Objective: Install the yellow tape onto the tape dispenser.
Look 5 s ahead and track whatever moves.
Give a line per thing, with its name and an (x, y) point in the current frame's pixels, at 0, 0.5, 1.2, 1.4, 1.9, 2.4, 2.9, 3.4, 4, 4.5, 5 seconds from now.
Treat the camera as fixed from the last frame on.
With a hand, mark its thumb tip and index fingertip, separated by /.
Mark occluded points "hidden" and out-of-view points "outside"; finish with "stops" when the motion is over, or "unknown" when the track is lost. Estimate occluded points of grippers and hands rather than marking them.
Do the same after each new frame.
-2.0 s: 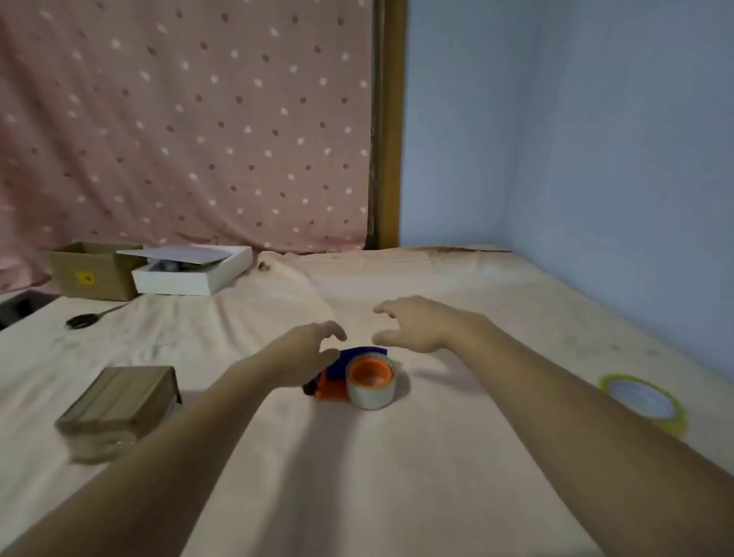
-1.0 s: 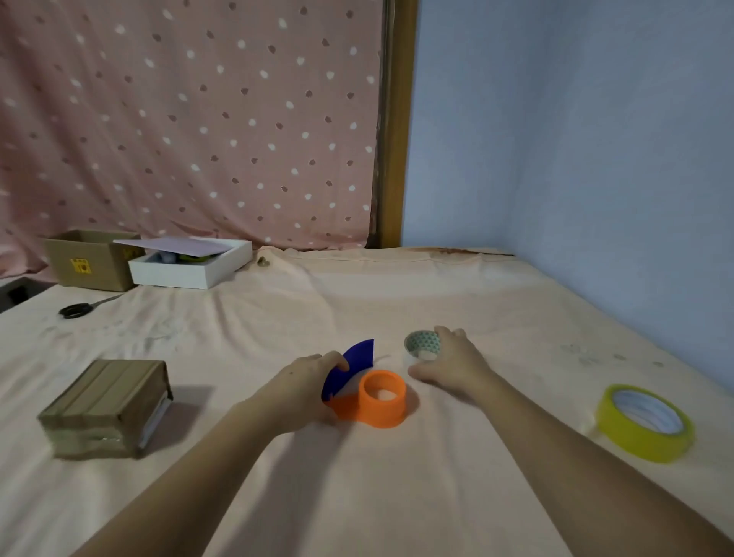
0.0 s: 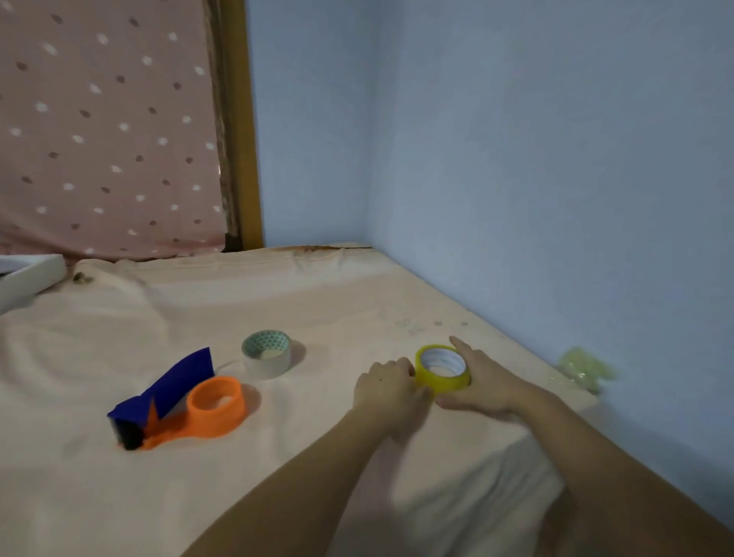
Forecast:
blue and orange tape dispenser: (178, 404) (178, 404) (178, 404) (178, 404) (163, 401) (156, 405) (154, 406) (152, 406) (155, 406) (159, 404) (152, 404)
yellow tape roll: (442, 369) (350, 359) (197, 396) (194, 405) (188, 429) (182, 430) (188, 431) (187, 431) (188, 432) (190, 421) (184, 430)
left hand: (427, 385)/(412, 379) (316, 367)/(311, 376) (156, 417)/(147, 438) (160, 424)/(160, 436) (136, 440)/(117, 442) (105, 434)/(94, 440) (109, 430)/(103, 436) (123, 444)/(110, 435) (127, 423)/(120, 405) (123, 427)/(120, 403) (118, 433)/(121, 403)
right hand: (435, 406)/(451, 339) (346, 384)/(364, 367) (191, 429)/(212, 370) (189, 441)/(197, 366) (155, 427)/(166, 426) (161, 409)/(157, 418) (153, 408)/(153, 414) (152, 405)/(161, 412) (153, 408)/(161, 413) (167, 424)/(152, 406) (134, 438)/(149, 427)

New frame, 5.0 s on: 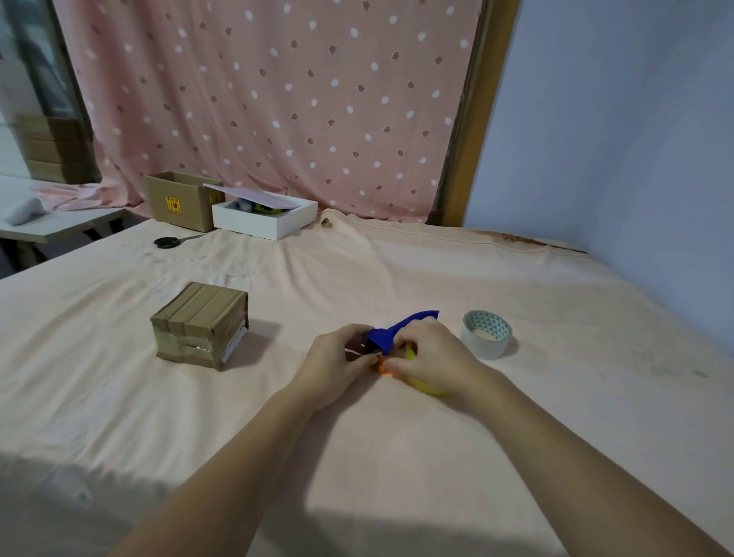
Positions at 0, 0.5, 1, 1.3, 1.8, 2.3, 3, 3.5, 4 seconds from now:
yellow tape roll: (427, 378) (424, 377) (425, 378) (423, 380) (457, 348) (458, 349) (461, 349) (436, 371) (429, 364)
left hand: (373, 356)/(375, 334) (385, 370)/(358, 359) (379, 360)/(369, 366) (371, 368)/(365, 367) (374, 361)/(372, 367) (373, 357)/(373, 364) (371, 355)/(381, 362) (357, 343)/(364, 354) (343, 340)/(351, 351)
right hand: (383, 366)/(395, 362) (385, 364)/(397, 364) (379, 363)/(395, 361) (380, 365)/(398, 362) (385, 358)/(400, 362) (381, 360)/(403, 365) (382, 358)/(397, 361) (382, 369)/(395, 364) (412, 375)/(402, 311)

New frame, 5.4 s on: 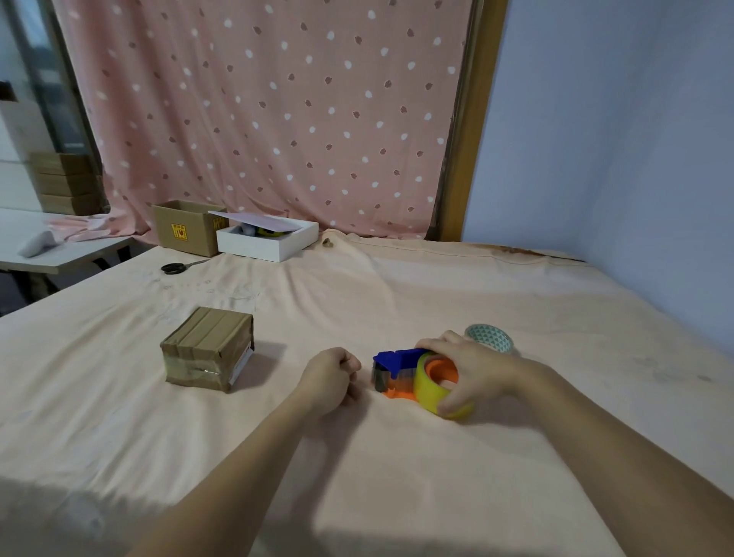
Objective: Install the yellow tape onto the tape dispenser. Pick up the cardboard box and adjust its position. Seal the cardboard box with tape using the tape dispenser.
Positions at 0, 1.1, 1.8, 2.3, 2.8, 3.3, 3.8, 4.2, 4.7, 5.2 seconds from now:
blue and orange tape dispenser: (405, 372) (411, 376) (411, 376) (411, 376) (411, 376) (394, 375) (431, 305) (436, 267) (430, 310) (399, 327)
yellow tape roll: (442, 386) (449, 381) (449, 381) (449, 381) (449, 381) (433, 383) (453, 327) (457, 290) (462, 320) (444, 328)
small taped cardboard box: (209, 348) (257, 346) (348, 384) (318, 375) (302, 377) (298, 381) (405, 383) (407, 390) stops
left hand: (340, 367)/(352, 374) (267, 351)/(252, 322) (338, 405)/(328, 338) (308, 384)/(325, 325) (315, 393)/(285, 327) (302, 390)/(289, 338) (411, 394)/(382, 331) (375, 260)/(404, 309) (372, 331)/(379, 349) (367, 358)/(357, 377)
right hand: (439, 409)/(415, 344) (307, 365)/(304, 310) (356, 407)/(360, 338) (334, 393)/(358, 331) (320, 402)/(329, 350) (427, 421)/(420, 334) (431, 346)/(452, 289) (438, 321)/(455, 241) (452, 346)/(439, 277) (447, 352)/(422, 289)

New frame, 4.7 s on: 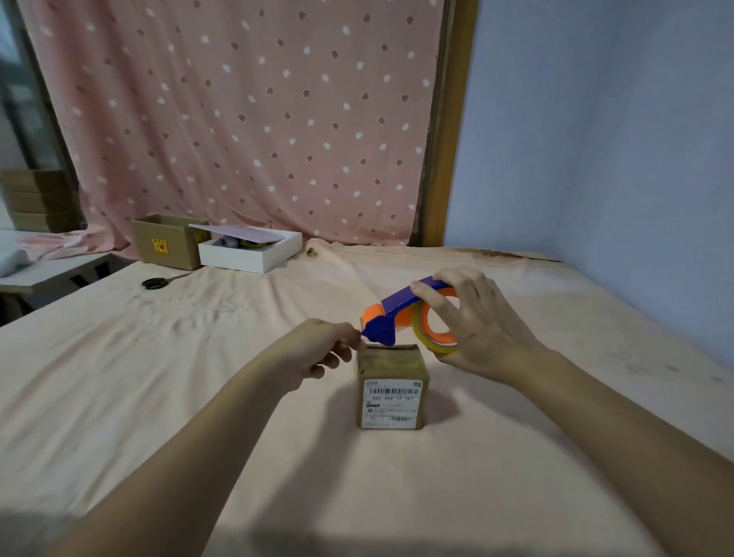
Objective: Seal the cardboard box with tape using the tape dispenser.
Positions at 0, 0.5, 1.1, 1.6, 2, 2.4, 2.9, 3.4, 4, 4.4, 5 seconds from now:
blue and orange tape dispenser: (401, 312) (379, 328) (382, 326) (391, 327) (398, 329) (404, 333) (401, 331) (458, 335) (477, 357) (475, 343) (470, 358)
yellow tape roll: (439, 322) (423, 331) (428, 333) (428, 338) (431, 341) (439, 345) (442, 340) (498, 348) (516, 372) (510, 355) (503, 370)
left hand: (355, 337)/(362, 355) (351, 364)/(342, 383) (338, 352)/(330, 350) (400, 350)/(381, 311) (402, 355)/(383, 314) (404, 383)/(381, 343) (389, 378)/(383, 355) (386, 379)/(379, 359) (389, 381)/(377, 358) (437, 396)/(426, 323) (427, 413)/(413, 333)
right hand: (433, 348)/(417, 282) (429, 354)/(402, 294) (429, 356)/(404, 298) (420, 374)/(404, 299) (419, 330)/(416, 263) (429, 330)/(412, 297) (422, 295)/(414, 292) (490, 308)/(473, 302) (498, 332)/(487, 326) (471, 332)/(464, 314) (471, 345)/(466, 335)

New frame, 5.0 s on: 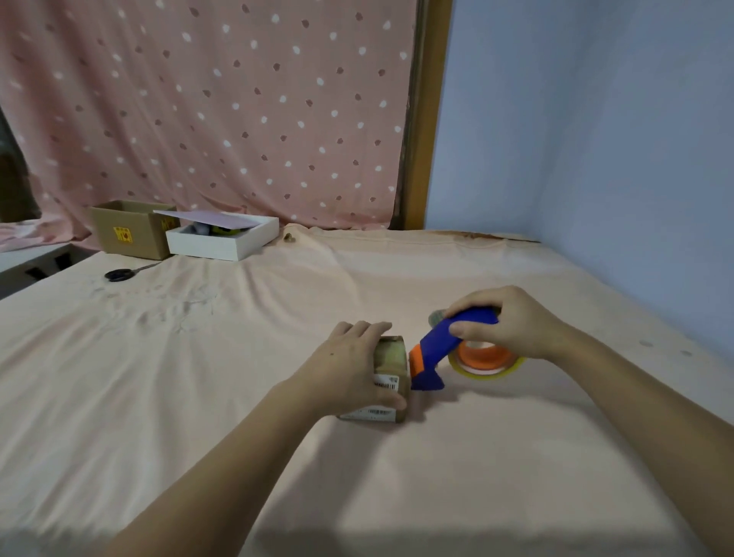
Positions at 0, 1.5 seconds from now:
blue and orange tape dispenser: (452, 343) (478, 358)
yellow tape roll: (485, 355) (508, 373)
left hand: (409, 401)/(394, 319) (382, 375)/(368, 376)
right hand: (453, 330)/(447, 319) (379, 378)/(394, 345)

